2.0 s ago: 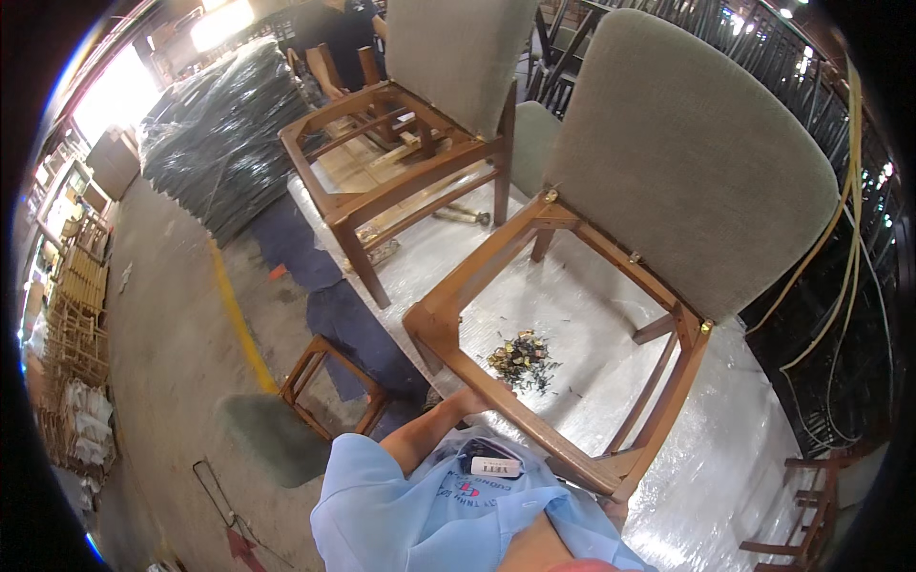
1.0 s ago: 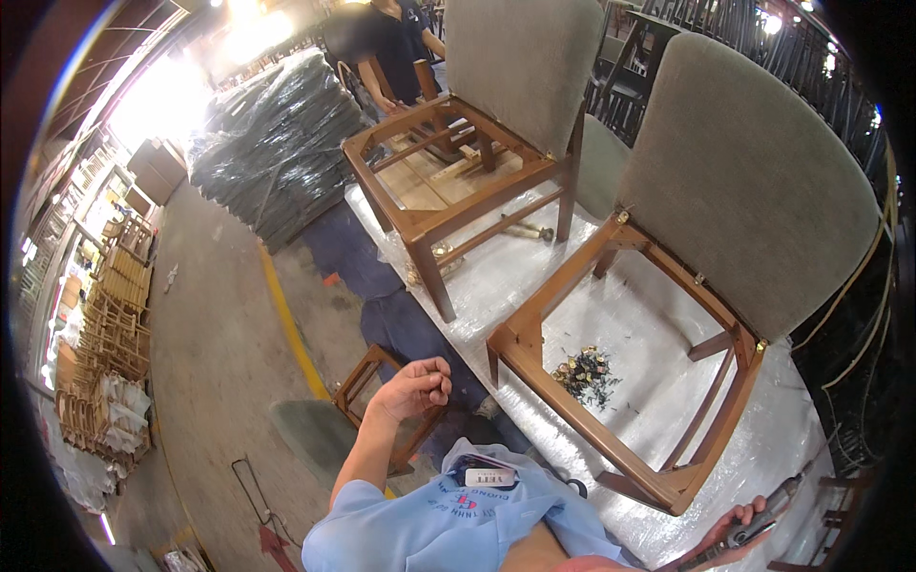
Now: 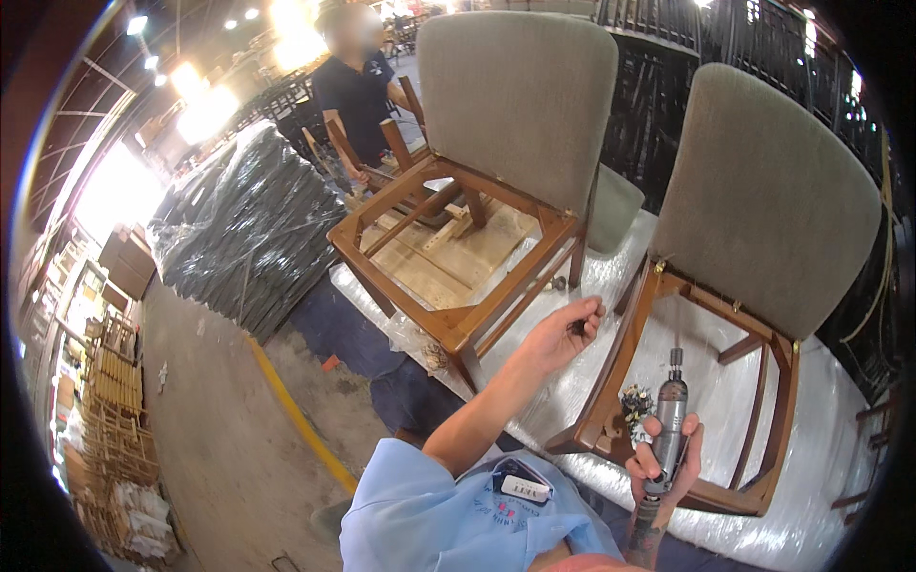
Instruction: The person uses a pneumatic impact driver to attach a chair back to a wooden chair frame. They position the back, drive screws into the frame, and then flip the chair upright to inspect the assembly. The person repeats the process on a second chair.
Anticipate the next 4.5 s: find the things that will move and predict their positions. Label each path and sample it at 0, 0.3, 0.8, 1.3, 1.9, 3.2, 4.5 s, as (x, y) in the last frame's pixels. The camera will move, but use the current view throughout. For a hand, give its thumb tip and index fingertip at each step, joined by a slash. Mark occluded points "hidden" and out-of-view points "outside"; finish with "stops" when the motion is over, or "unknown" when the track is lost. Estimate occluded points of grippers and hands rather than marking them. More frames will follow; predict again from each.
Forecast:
pneumatic screwdriver: (668, 426) (632, 430) (625, 432) (628, 420) (663, 390) (641, 401) (640, 362)
handful of small black screws: (577, 327) (600, 313) (599, 312) hidden hidden hidden hidden
left hand: (588, 301)/(597, 302) (611, 279)/(616, 292) (622, 277)/(621, 292) (615, 269)/(620, 288) (645, 268)/(629, 288) (654, 270)/(638, 289) (653, 274)/(639, 296)
right hand: (701, 427)/(688, 430) (667, 426)/(651, 434) (661, 423)/(641, 434) (659, 410)/(639, 420) (687, 373)/(668, 371) (667, 372)/(647, 375) (667, 332)/(647, 340)

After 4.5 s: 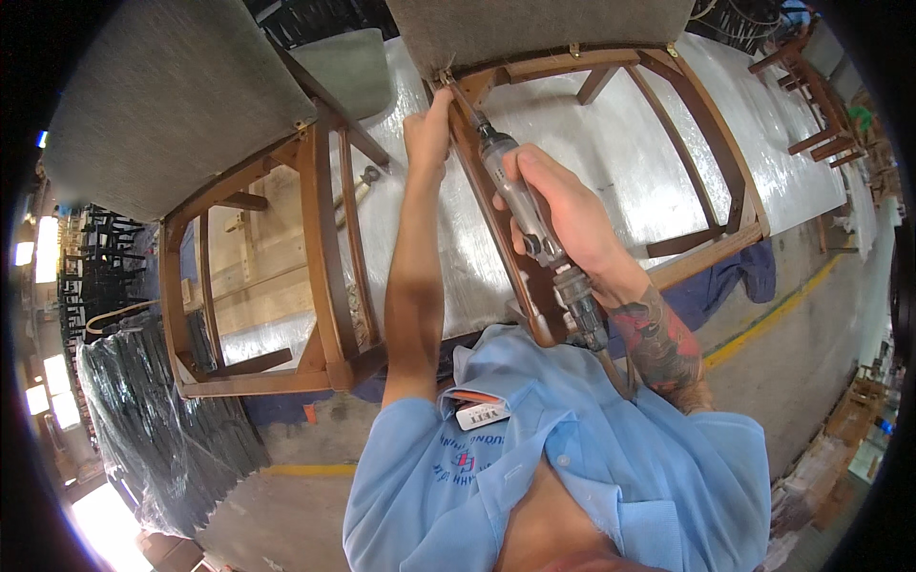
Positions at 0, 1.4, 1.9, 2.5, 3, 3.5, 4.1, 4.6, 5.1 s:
pneumatic screwdriver: (527, 212) (524, 237) (506, 202) (562, 235) (725, 226) (744, 204) (742, 216) (744, 221) (741, 225)
left hand: (448, 92)/(453, 124) (454, 90)/(466, 112) (432, 90)/(450, 108) (350, 174)/(351, 164) (531, 61)/(533, 76) (630, 97)/(625, 94) (631, 66)/(634, 84) (641, 66)/(648, 83) (650, 69)/(651, 89)
right hand: (528, 151)/(512, 180) (508, 177)/(491, 171) (490, 140)/(480, 169) (546, 172)/(532, 202) (730, 201)/(706, 211) (747, 202)/(733, 205) (747, 210)/(733, 223) stops

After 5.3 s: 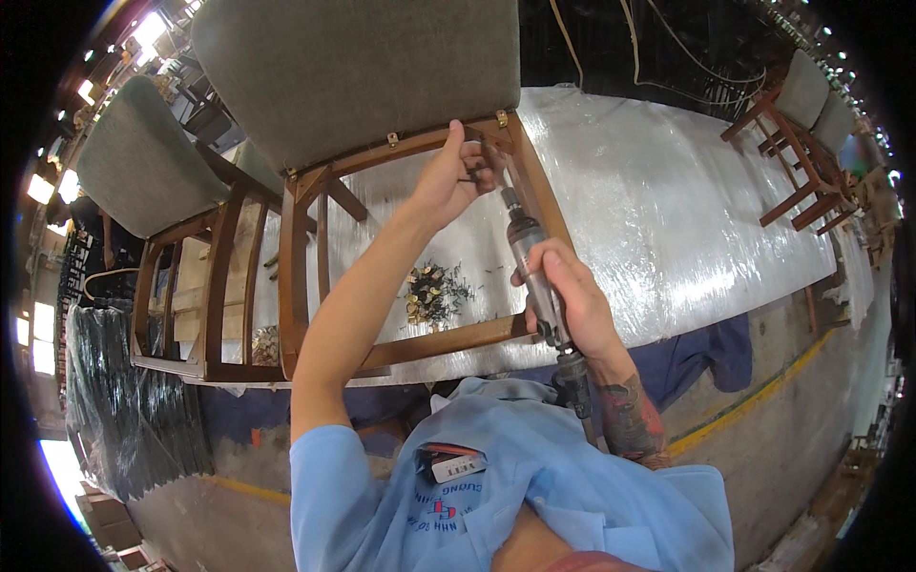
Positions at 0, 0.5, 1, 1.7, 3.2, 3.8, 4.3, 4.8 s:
pneumatic screwdriver: (541, 282) (555, 273) (555, 254) (551, 261) (548, 246) (544, 239) (543, 236) (540, 227)
handful of small black screws: (471, 174) (495, 155) hidden hidden hidden hidden hidden hidden
left hand: (460, 125)/(486, 152) (498, 121)/(515, 136) (501, 116)/(498, 146) (503, 116)/(495, 142) (502, 124)/(503, 145) (498, 118)/(498, 139) (508, 128)/(503, 144) (509, 125)/(504, 140)
right hand: (550, 252)/(530, 269) (568, 237)/(548, 252) (563, 228)/(543, 238) (554, 236)/(535, 246) (553, 197)/(534, 214) (548, 188)/(530, 204) (544, 185)/(528, 203) (539, 175)/(525, 195)

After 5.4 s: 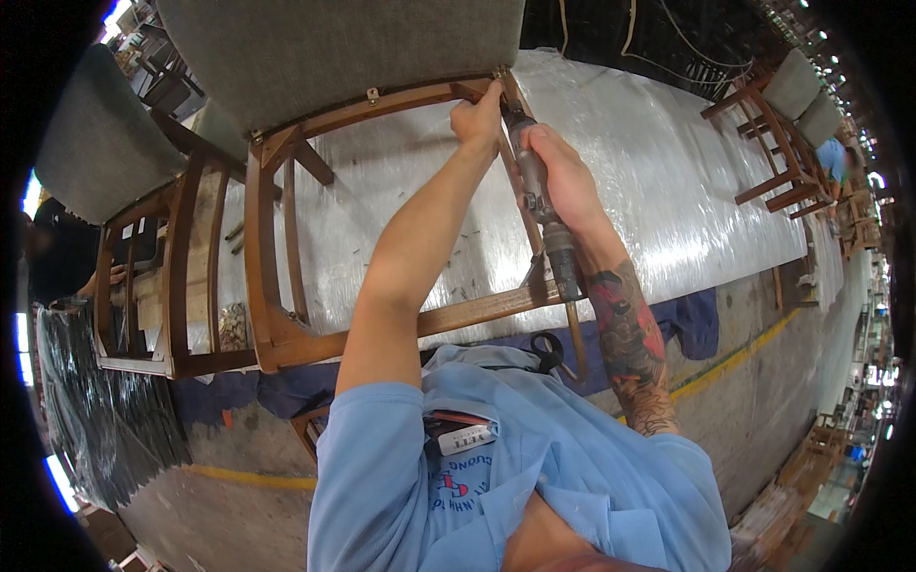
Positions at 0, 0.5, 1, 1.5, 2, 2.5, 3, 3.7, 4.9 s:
pneumatic screwdriver: (535, 186) (535, 175) (524, 202) (455, 217) (445, 253) (427, 249) (424, 251) (421, 252) (411, 221)
handful of small black screws: hidden hidden hidden (362, 142) (382, 139) (404, 136) (383, 129) hidden hidden
left hand: (499, 86)/(489, 102) (498, 82)/(489, 101) (441, 118)/(455, 127) (370, 130)/(380, 125) (409, 119)/(416, 125) (405, 114)/(415, 118) (391, 99)/(392, 106) (367, 100)/(393, 122) (393, 95)/(387, 117)
right hand: (540, 127)/(522, 144) (535, 120)/(516, 131) (510, 127)/(495, 133) (441, 159)/(427, 176) (430, 217)/(426, 222) (418, 216)/(410, 229) (413, 221)/(405, 234) (408, 219)/(402, 228) (396, 173)/(386, 192)

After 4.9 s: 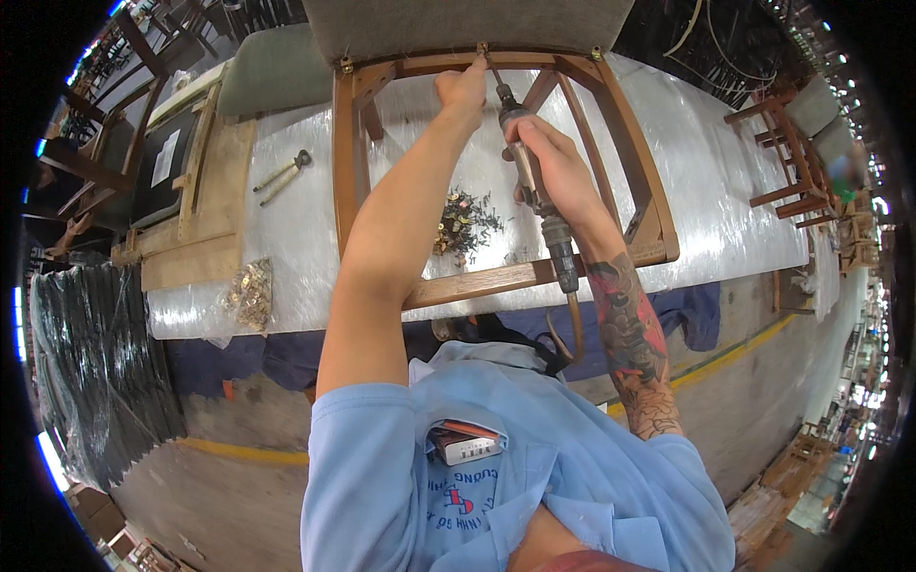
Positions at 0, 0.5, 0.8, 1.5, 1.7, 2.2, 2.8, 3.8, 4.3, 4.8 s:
pneumatic screwdriver: (532, 172) (528, 167) (528, 164) (523, 144) (520, 152) (534, 140) (526, 135) (549, 144) (562, 149) (530, 145)
left hand: (485, 56)/(476, 75) (483, 57)/(477, 75) (490, 58)/(482, 77) (493, 57)/(483, 78) (494, 55)/(489, 76) (503, 59)/(499, 81) (475, 60)/(480, 75) (395, 36)/(394, 38) (342, 39)/(354, 52) (341, 49)/(355, 62)
right hand: (526, 124)/(507, 140) (524, 115)/(506, 133) (525, 111)/(505, 129) (521, 95)/(505, 115) (527, 102)/(509, 108) (536, 91)/(518, 107) (525, 83)/(504, 98) (483, 88)/(465, 78) (529, 95)/(510, 113) (527, 122)/(515, 148)

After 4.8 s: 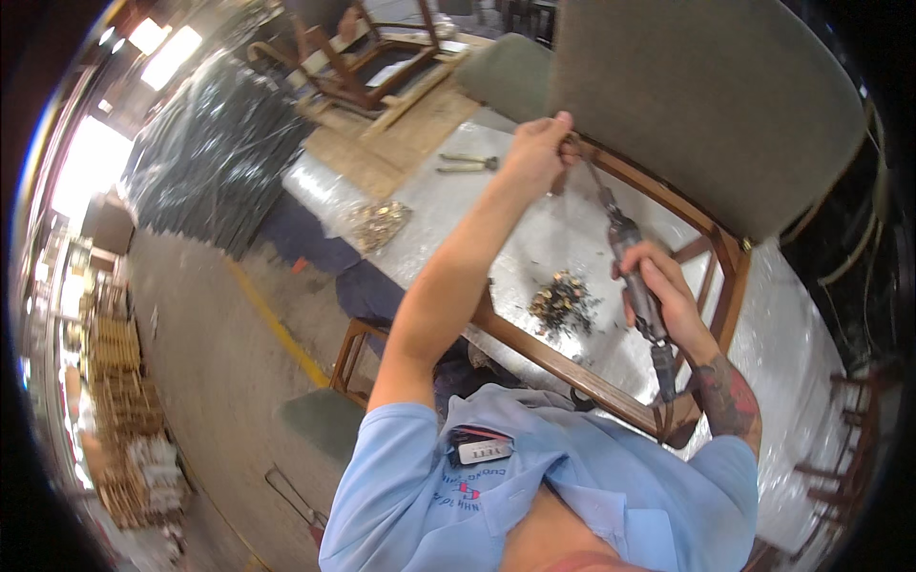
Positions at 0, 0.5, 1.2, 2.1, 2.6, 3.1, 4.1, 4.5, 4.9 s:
pneumatic screwdriver: (637, 279) (638, 286) (643, 290) (665, 274) (686, 284) (755, 351) (829, 328) (809, 304) (811, 300)
handful of small black screws: (564, 146) (560, 150) (556, 142) hidden hidden hidden (616, 255) (621, 245) (625, 240)
left hand: (566, 113)/(570, 129) (562, 116)/(572, 130) (557, 107)/(561, 123) (639, 158)/(627, 218) (699, 238)/(668, 277) (748, 271)/(741, 325) (622, 240)/(619, 235) (622, 230)/(620, 232) (624, 228)/(625, 233)
right hand: (646, 261)/(626, 274) (642, 264)/(620, 277) (648, 261)/(624, 280) (698, 264)/(663, 206) (690, 378)/(750, 272) (744, 390)/(791, 305) (806, 309)/(828, 284) (786, 278)/(801, 264) (779, 270)/(798, 254)

